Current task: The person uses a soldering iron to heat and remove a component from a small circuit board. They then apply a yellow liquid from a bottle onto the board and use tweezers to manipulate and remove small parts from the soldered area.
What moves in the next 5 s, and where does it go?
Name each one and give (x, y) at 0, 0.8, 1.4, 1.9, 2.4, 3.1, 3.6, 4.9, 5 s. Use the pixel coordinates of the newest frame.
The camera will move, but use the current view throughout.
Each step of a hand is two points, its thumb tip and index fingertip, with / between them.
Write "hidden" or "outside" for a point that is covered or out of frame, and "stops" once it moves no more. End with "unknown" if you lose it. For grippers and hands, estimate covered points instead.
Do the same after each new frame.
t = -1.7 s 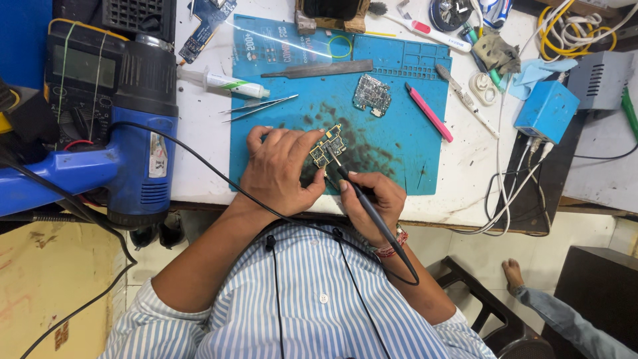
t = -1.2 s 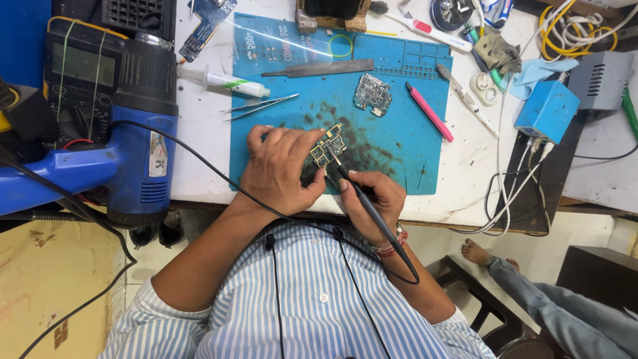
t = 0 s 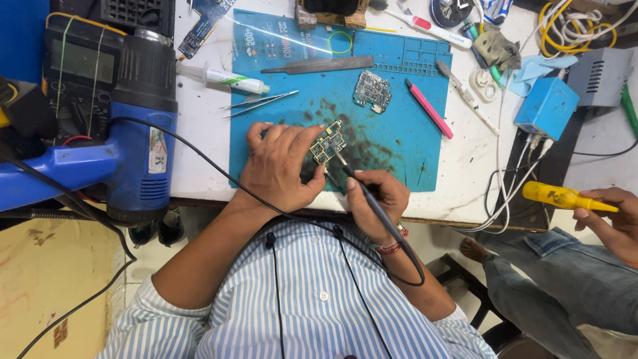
black soldering iron: (372, 200) (324, 33) hidden hidden hidden hidden hidden hidden hidden
small gold-edged circuit board: (328, 145) (360, 171) (348, 180) (327, 180) (327, 180) (317, 170) (306, 160) (295, 166) (294, 166)
yellow squeeze bottle: (560, 197) (560, 197) (560, 197) (560, 197) (547, 184) (375, 166) (360, 158) (355, 160) (354, 159)
left hand: (319, 169)/(319, 129) (351, 181)/(355, 143) (363, 169)/(355, 136) (316, 153)/(293, 120) (247, 161)/(234, 147) (308, 166)/(309, 153) (307, 164)/(308, 151) stops
right hand: (354, 180)/(361, 174) (285, 20)/(288, 19) unknown

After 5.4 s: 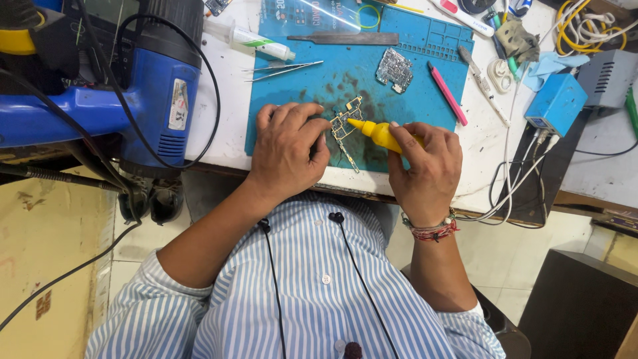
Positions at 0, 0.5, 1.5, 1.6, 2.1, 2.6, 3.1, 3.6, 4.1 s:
yellow squeeze bottle: (384, 135) (385, 144) (386, 146) (386, 145) (384, 145) (380, 149) (465, 143) (510, 151) (517, 155)
left hand: (322, 141)/(325, 126) (322, 141)/(326, 126) (323, 142)/(326, 127) (323, 142)/(326, 127) (323, 142)/(326, 127) (323, 141)/(326, 126) (323, 142)/(327, 127) (322, 141)/(327, 115) (310, 129)/(321, 110)
right hand: (394, 146)/(393, 124) (394, 158)/(395, 133) (397, 157)/(395, 136) (396, 157)/(394, 136) (395, 157)/(393, 138) (389, 160)/(388, 139) (444, 151)/(465, 141) (480, 145)/(522, 149) (397, 127)/(408, 121)

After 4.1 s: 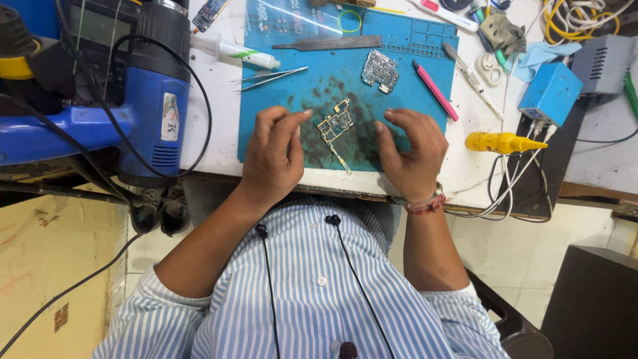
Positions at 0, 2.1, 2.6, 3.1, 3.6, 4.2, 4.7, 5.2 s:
metal tweezers: (272, 77) (410, 144) (403, 148) (397, 152) (290, 102) (212, 70) (301, 83) (372, 142)
clear printed plastic bag: (291, 19) (281, 31) (284, 36) stops
white syringe with green label: (242, 54) (242, 54) (242, 54) (230, 64) (235, 62) stops
left hand: (298, 134)/(305, 114) outside (308, 123)/(309, 100) (276, 92)/(292, 78) (227, 110)/(231, 107) (164, 144)/(204, 122) (231, 115)/(225, 109) (326, 145)/(330, 137)
right hand: (381, 126)/(390, 119) (397, 138)/(403, 131) (389, 141)/(397, 133) (386, 142)/(394, 135) (279, 108)/(279, 91) (204, 74)/(200, 60) (282, 83)/(280, 72) (359, 146)/(357, 139)

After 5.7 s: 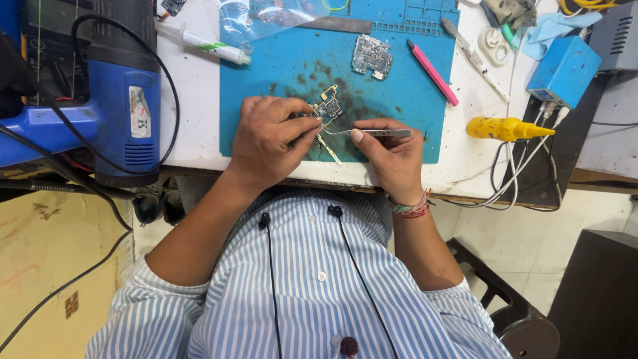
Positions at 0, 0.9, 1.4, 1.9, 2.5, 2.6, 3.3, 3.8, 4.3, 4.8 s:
metal tweezers: (371, 133) (359, 138) (353, 138) (352, 139) (350, 141) (350, 141) (349, 137) (352, 138) (352, 140) (348, 142)
right hand: (356, 136)/(357, 126) (346, 132)/(351, 125) (340, 131)/(343, 124) (340, 132)/(341, 125) (339, 132)/(340, 127) (339, 133)/(340, 127) (338, 129)/(340, 121) (341, 129)/(344, 124) (339, 133)/(341, 129) (337, 132)/(340, 128)

